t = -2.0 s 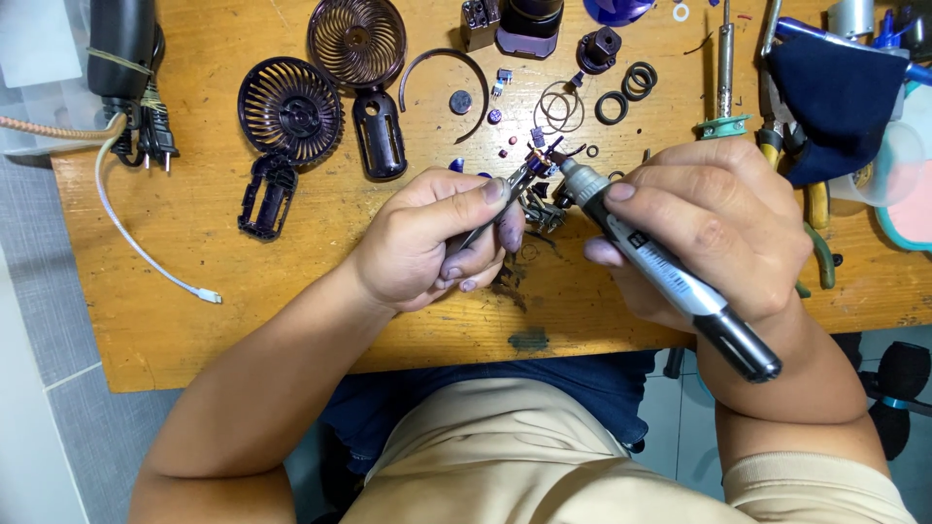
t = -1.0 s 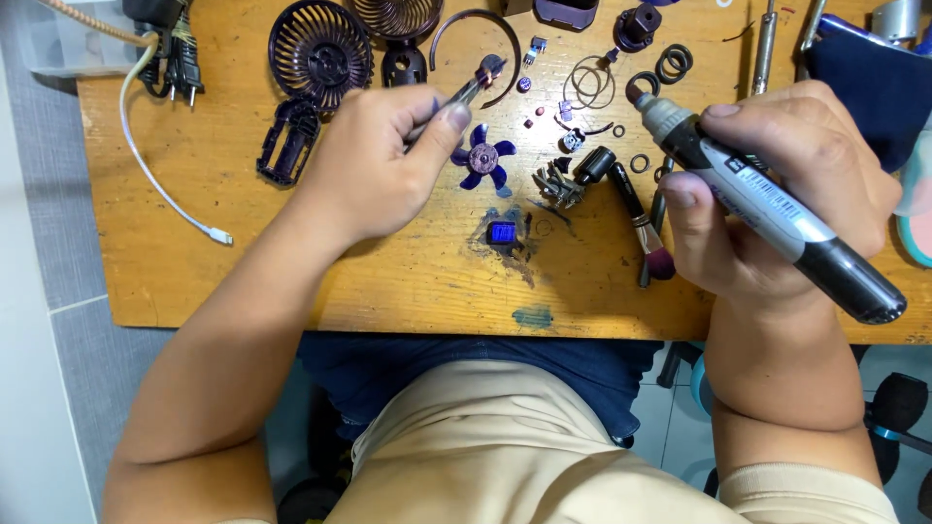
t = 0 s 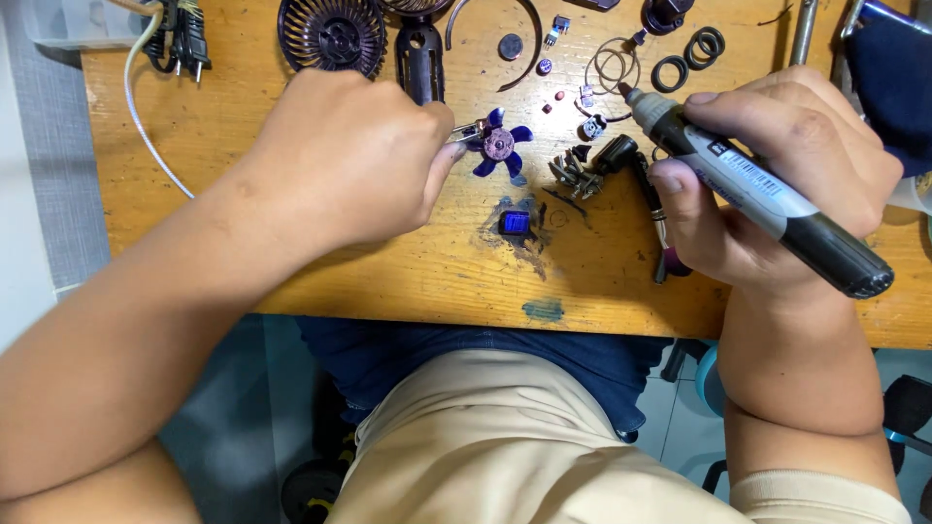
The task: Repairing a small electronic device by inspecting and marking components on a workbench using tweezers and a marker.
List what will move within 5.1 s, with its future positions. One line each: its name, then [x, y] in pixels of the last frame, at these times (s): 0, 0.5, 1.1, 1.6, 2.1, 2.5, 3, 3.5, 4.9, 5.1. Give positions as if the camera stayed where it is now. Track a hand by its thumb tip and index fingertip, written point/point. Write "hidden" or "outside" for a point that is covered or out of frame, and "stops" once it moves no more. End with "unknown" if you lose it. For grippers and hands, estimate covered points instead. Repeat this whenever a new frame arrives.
black and silver marker: [754, 186] [731, 191] [734, 182] [720, 181] [718, 183] [718, 186] [720, 187] stops
left hand: [443, 152]/[410, 149] [438, 155]/[438, 189] [446, 160]/[453, 190] [459, 155]/[465, 179] [450, 153]/[458, 180] [452, 146]/[459, 172] [456, 144]/[460, 170] [459, 145]/[465, 170] [462, 136]/[471, 166] [454, 129]/[467, 156]
right hand: [663, 162]/[694, 104] [643, 166]/[673, 109] [657, 158]/[682, 96] [650, 151]/[670, 99] [645, 154]/[668, 102] stops

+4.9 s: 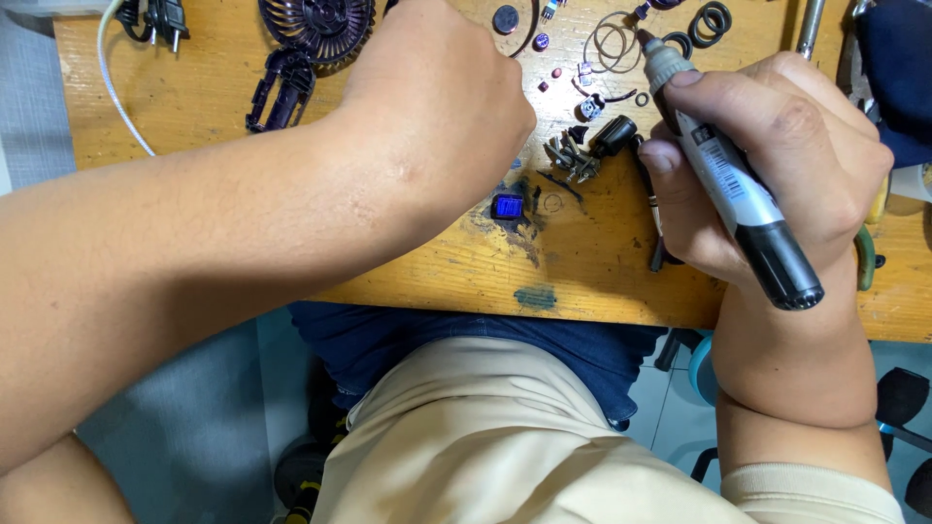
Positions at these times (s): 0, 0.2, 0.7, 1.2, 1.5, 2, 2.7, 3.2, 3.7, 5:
black and silver marker: [728, 172] [729, 175] [746, 162] [808, 89] [650, 75] [609, 85] [707, 42] [700, 62] [705, 79] [694, 89]
metal tweezers: hidden hidden [450, 38] outside outside outside [517, 90] [531, 107] stops
small copper-wound motor rotor: hidden hidden [488, 32] outside outside outside [549, 87] [553, 102] stops
left hand: [458, 114]/[467, 146] [449, 106]/[463, 136] [449, 66]/[405, 56] outside/[451, 7] [450, 2]/[428, 21] [445, 28]/[439, 33] [508, 120]/[477, 123] [524, 133]/[486, 146] stops
right hand: [650, 138]/[676, 82] [648, 140]/[674, 83] [668, 135]/[694, 64] [737, 57]/[776, 2] [589, 100]/[630, 47] [573, 115]/[588, 43] [638, 58]/outside [623, 86]/[658, 19] [635, 84]/[670, 21] [627, 87]/[661, 31]

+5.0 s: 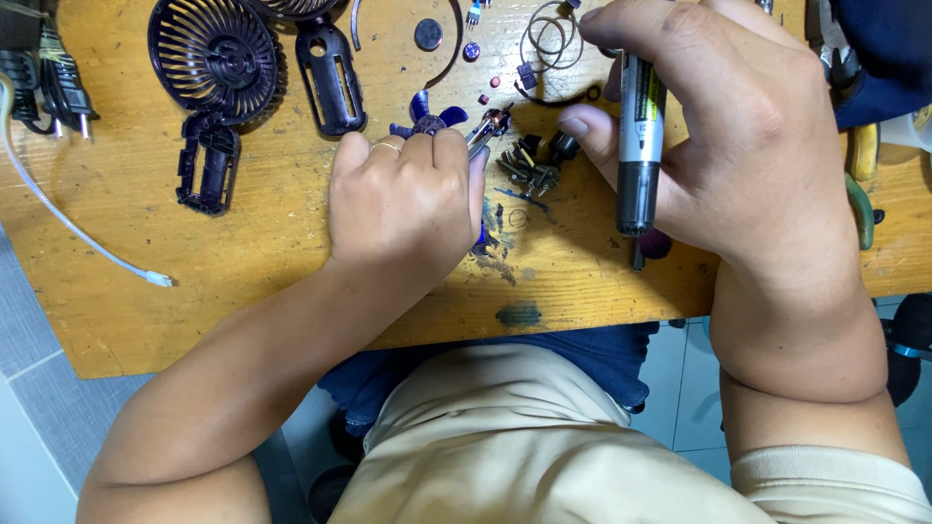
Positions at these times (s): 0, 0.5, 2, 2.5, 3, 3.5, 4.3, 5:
black and silver marker: [641, 93] [640, 95] [685, 74] [706, 65] [697, 106] [724, 128] [721, 141] [779, 105]
metal tweezers: [472, 146] [469, 148] [352, 235] [339, 249] [326, 265] [326, 265] [326, 265] hidden
small blue motor casing: [482, 236] [482, 236] [482, 236] [487, 202] [435, 49] [444, 78] [433, 73] [469, 110]
left hand: [481, 150]/[442, 172] [481, 152]/[440, 172] [394, 215]/[362, 221] [490, 222]/[498, 175] [439, 83]/[449, 10] [420, 84]/[449, 30] [436, 124]/[448, 51] [469, 139]/[467, 67]
right hand: [567, 101]/[592, 34] [566, 99]/[594, 32] [625, 54]/[641, 18] [638, 79]/outside [645, 102]/[637, 2] [661, 116]/[658, 33] [654, 130]/[663, 54] [664, 130]/[671, 58]

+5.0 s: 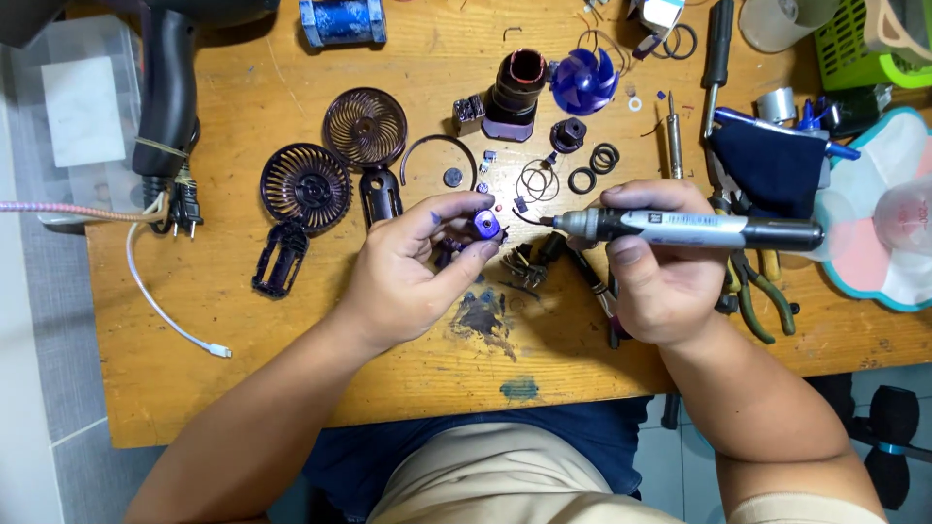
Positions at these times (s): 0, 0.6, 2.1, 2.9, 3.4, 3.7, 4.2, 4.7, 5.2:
black and silver marker: [681, 229] [627, 291] [621, 301] stops
small blue motor casing: [486, 226] [489, 226] [498, 235] [500, 234] [501, 236] [500, 237] [500, 242] stops
left hand: [487, 244]/[488, 200] [481, 239]/[494, 196] [483, 248]/[505, 201] [487, 252]/[501, 209] [484, 251]/[507, 211] [482, 251]/[507, 213] [481, 253]/[510, 218] [498, 268]/[477, 227] [495, 264]/[481, 229]
right hand: [616, 241]/[616, 199] [548, 276]/[565, 245] [540, 289]/[556, 248] [542, 290]/[558, 248] [543, 289]/[560, 250] [546, 289]/[561, 248] [544, 287]/[560, 248] stops

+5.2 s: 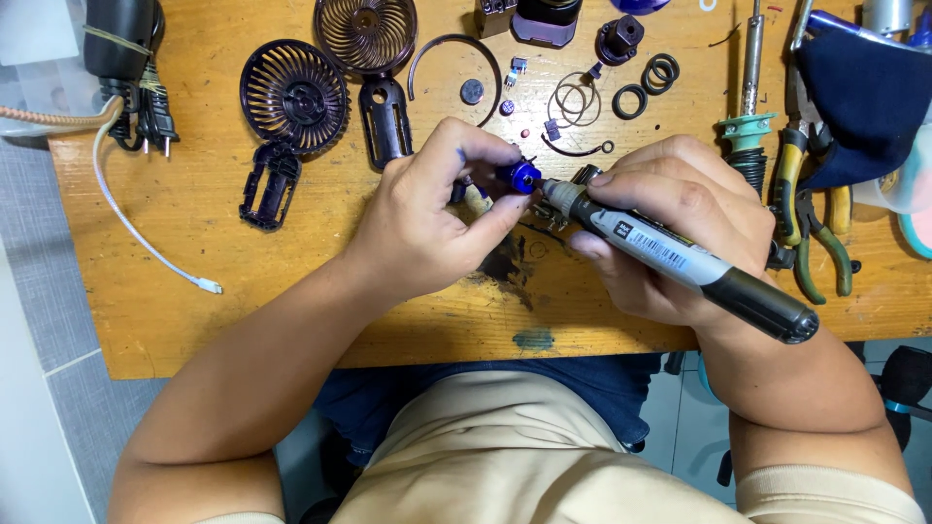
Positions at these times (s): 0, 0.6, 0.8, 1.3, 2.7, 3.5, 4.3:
black and silver marker: [674, 258] [681, 256] [684, 255] [679, 255] [687, 254] [714, 212] [653, 178]
small blue motor casing: [521, 176] [528, 173] [530, 172] [529, 170] [533, 173] [522, 154] [554, 202]
left hand: [518, 202]/[504, 158] [518, 194]/[524, 146] [520, 195]/[528, 146] [524, 199]/[533, 140] [512, 193]/[540, 146] [520, 186]/[536, 130] [547, 217]/[563, 166]
right hand: [575, 239]/[597, 188] [584, 237]/[602, 187] [584, 237]/[606, 185] [582, 236]/[603, 184] [589, 231]/[608, 180] [667, 199]/[673, 163] [580, 201]/[622, 119]

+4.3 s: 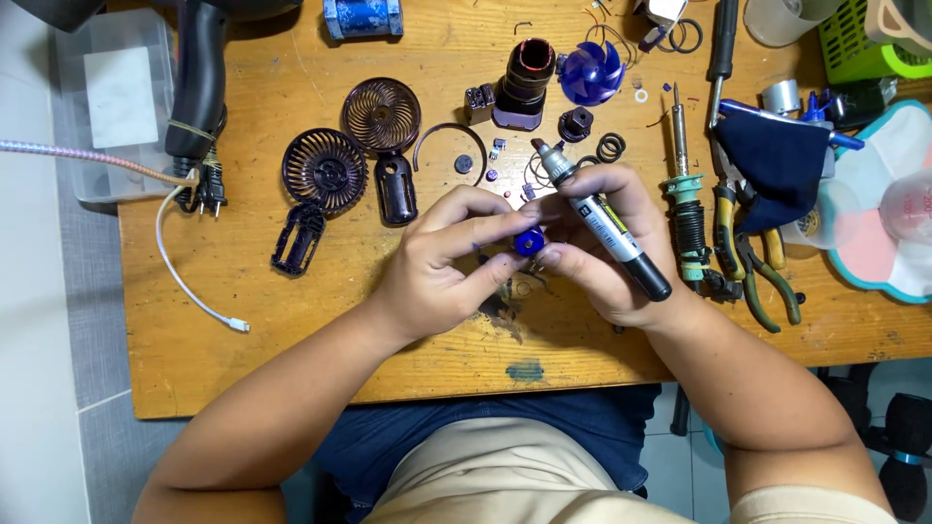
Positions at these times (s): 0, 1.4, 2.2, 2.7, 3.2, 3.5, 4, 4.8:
black and silver marker: [603, 221] [584, 257] [602, 243] [598, 243] [594, 241] [598, 235] [596, 244] [605, 238]
left hand: [524, 253]/[532, 213] [504, 260]/[532, 232] [522, 264]/[519, 212] [516, 248]/[522, 215] [514, 248]/[518, 218] [513, 252]/[517, 220] [495, 269]/[525, 240] [505, 260]/[524, 223]
right hand: [549, 240]/[575, 179] [527, 247]/[550, 245] [538, 252]/[568, 228] [535, 250]/[560, 224] [532, 248]/[557, 215] [535, 247]/[564, 216] [531, 253]/[560, 231] [549, 274]/[580, 235]

